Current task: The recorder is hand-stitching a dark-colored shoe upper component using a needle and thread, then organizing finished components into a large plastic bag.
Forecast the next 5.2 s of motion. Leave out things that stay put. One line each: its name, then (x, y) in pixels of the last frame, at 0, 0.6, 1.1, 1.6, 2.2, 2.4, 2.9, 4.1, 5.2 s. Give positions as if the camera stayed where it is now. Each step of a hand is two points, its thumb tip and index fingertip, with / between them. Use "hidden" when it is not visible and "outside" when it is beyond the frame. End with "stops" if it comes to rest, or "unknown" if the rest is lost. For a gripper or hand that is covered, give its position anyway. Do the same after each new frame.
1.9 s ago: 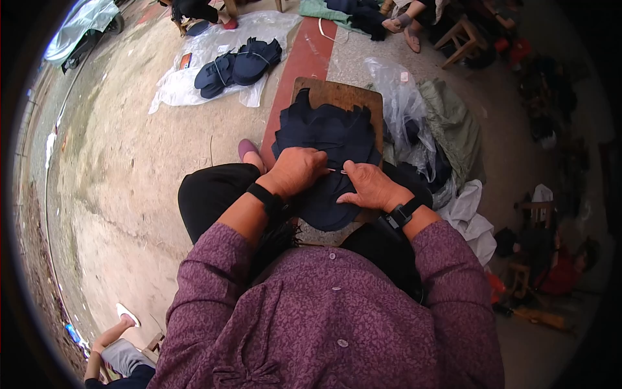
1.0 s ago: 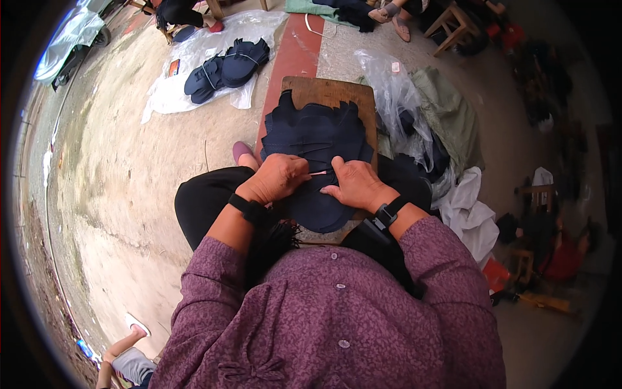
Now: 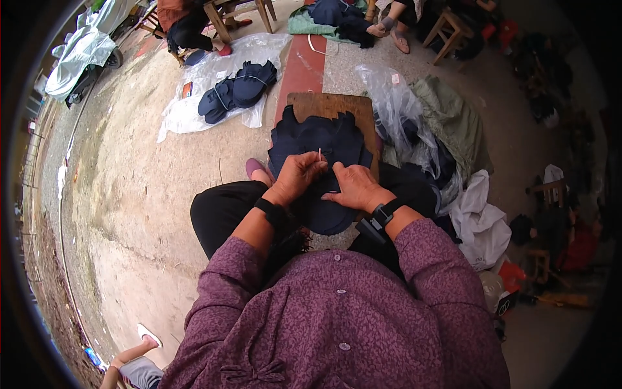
pink lacing needle: (320, 157) (283, 137) (271, 144) (292, 173) (296, 176) (309, 172) (307, 170) (298, 177) (339, 156)
left hand: (324, 165)/(323, 167) (284, 146)/(288, 148) (271, 157)/(275, 153) (280, 178)/(282, 174) (281, 181)/(286, 179) (301, 174)/(300, 172) (311, 189)/(308, 175) (313, 189)/(311, 181) (308, 191)/(309, 180)
right hand: (327, 196)/(340, 174) (326, 180)/(339, 173) (325, 187)/(337, 172) (311, 175)/(320, 161) (310, 178)/(312, 157) (311, 177)/(314, 157) (321, 164)/(316, 161) (317, 171)/(317, 169) (358, 157)/(360, 157)

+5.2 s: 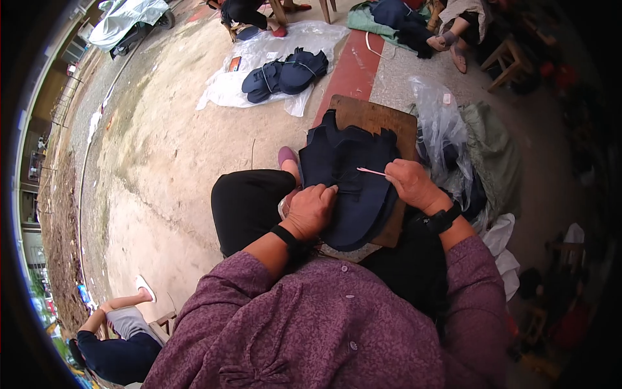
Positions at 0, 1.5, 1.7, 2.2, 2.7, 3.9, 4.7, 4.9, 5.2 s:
pink lacing needle: (372, 172) (359, 155) (349, 154) (358, 135) (353, 140) (399, 157) (375, 179) stops
left hand: (333, 199)/(335, 189) (338, 197)/(338, 188) (337, 196)/(337, 188) (337, 197)/(338, 189) (339, 199)/(338, 191) (336, 198)/(336, 189) (336, 196)/(337, 187) (347, 187)/(350, 177) (348, 187)/(352, 177)
right hand: (391, 178)/(392, 178) (359, 166)/(362, 167) (357, 162)/(359, 161) (356, 147)/(358, 150) (355, 151)/(357, 154) (397, 164)/(396, 168) (383, 182)/(386, 183) stops

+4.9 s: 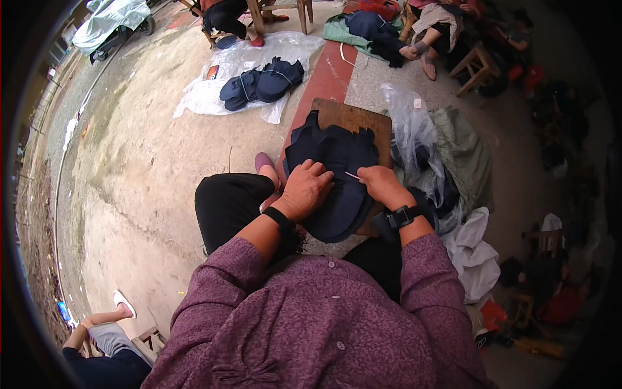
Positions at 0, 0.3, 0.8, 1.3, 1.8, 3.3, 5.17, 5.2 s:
pink lacing needle: (354, 176) (352, 175) (339, 171) (348, 172) (344, 173) (324, 166) (334, 147) (335, 148)
left hand: (328, 183)/(332, 173) (329, 183)/(333, 174) (328, 178)/(329, 172) (327, 173)/(329, 168) (330, 174)/(329, 171) (311, 164)/(310, 164) (333, 163)/(335, 155) (333, 163)/(336, 155)
right hand: (361, 179)/(364, 179) (364, 177)/(363, 177) (347, 173)/(348, 172) (345, 181)/(352, 169) (342, 195)/(349, 168) (333, 167)/(336, 165) (340, 170)/(342, 167) (340, 170)/(342, 167)

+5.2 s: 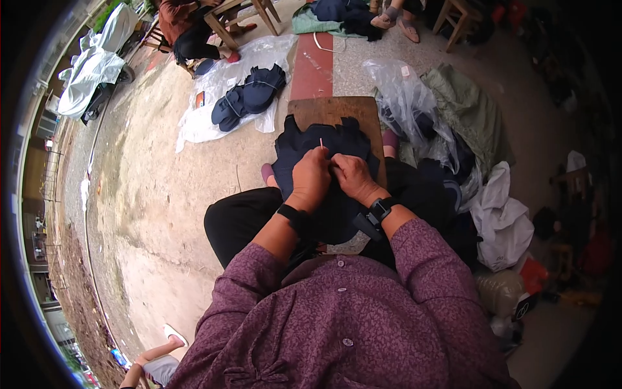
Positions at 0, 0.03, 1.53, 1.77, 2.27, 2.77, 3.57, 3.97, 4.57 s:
pink lacing needle: (322, 145) (323, 145) (298, 145) (299, 144) (319, 143) (299, 165) (300, 169) (314, 164) (321, 163)
left hand: (325, 161)/(325, 152) (326, 161)/(326, 152) (309, 159)/(308, 159) (311, 157)/(310, 158) (314, 160)/(313, 154) (286, 178)/(291, 172) (284, 177)/(291, 173) (304, 170)/(305, 165) (302, 170)/(303, 164)
right hand: (334, 166)/(335, 163) (334, 166)/(335, 163) (319, 173)/(319, 158) (316, 168)/(320, 165) (316, 167)/(320, 164) (315, 170)/(314, 154) (322, 172)/(314, 157) (323, 171)/(314, 157) (331, 158)/(329, 157)

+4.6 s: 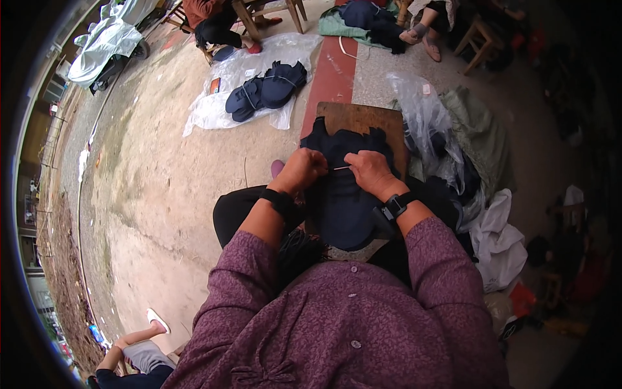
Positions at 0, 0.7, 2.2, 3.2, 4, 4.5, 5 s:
pink lacing needle: (342, 168) (338, 170) (357, 150) (345, 151) (334, 196) stops
navy fabric shoe upper: (347, 186) (344, 186) (344, 186) (344, 187) (350, 187) (347, 189) (503, 216)
left hand: (321, 173)/(324, 167) (322, 173)/(322, 170) (318, 173)/(315, 169) (325, 178)/(323, 174) (338, 199)/(332, 202) (340, 205)/(336, 206) (339, 202)/(338, 198)
right hand: (352, 165)/(351, 163) (348, 171)/(350, 169) (363, 164)/(372, 167) (349, 161)/(354, 164) (375, 185)/(384, 188) (359, 180)/(366, 180) (513, 226)/(514, 221)

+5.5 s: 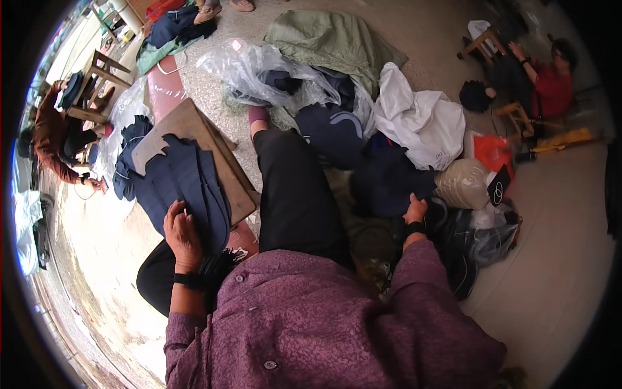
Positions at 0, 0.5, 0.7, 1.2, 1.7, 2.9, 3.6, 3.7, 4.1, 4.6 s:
pink lacing needle: (185, 212) (183, 210) (190, 210) (208, 210) (218, 213) (175, 214) (170, 214) (170, 213) (175, 212) (163, 225)
navy fabric shoe upper: (389, 184) (384, 175) (367, 166) (367, 166) hidden hidden hidden hidden hidden hidden
stack of navy shoe uppers: (183, 190) (179, 186) (181, 194) (184, 197) (191, 195) (193, 193) (200, 191) (200, 189) (201, 193) (178, 211)
left hand: (187, 216)/(187, 214) (185, 215)/(185, 215) (191, 213)/(188, 212) (209, 212)/(204, 212) (220, 218)/(216, 215) (179, 217)/(177, 220) (172, 216)/(173, 219) (172, 216)/(174, 219) (175, 215)/(175, 218) (163, 229)/(169, 230)
right hand: (413, 191)/(415, 193) (386, 187)/(389, 187) (343, 140)/(344, 141) (217, 191)/(224, 179) (216, 184)/(231, 173) (230, 179)/(238, 181) (238, 171)/(232, 168) (240, 172)/(236, 169) (236, 177)/(247, 169) (211, 209)/(215, 209)

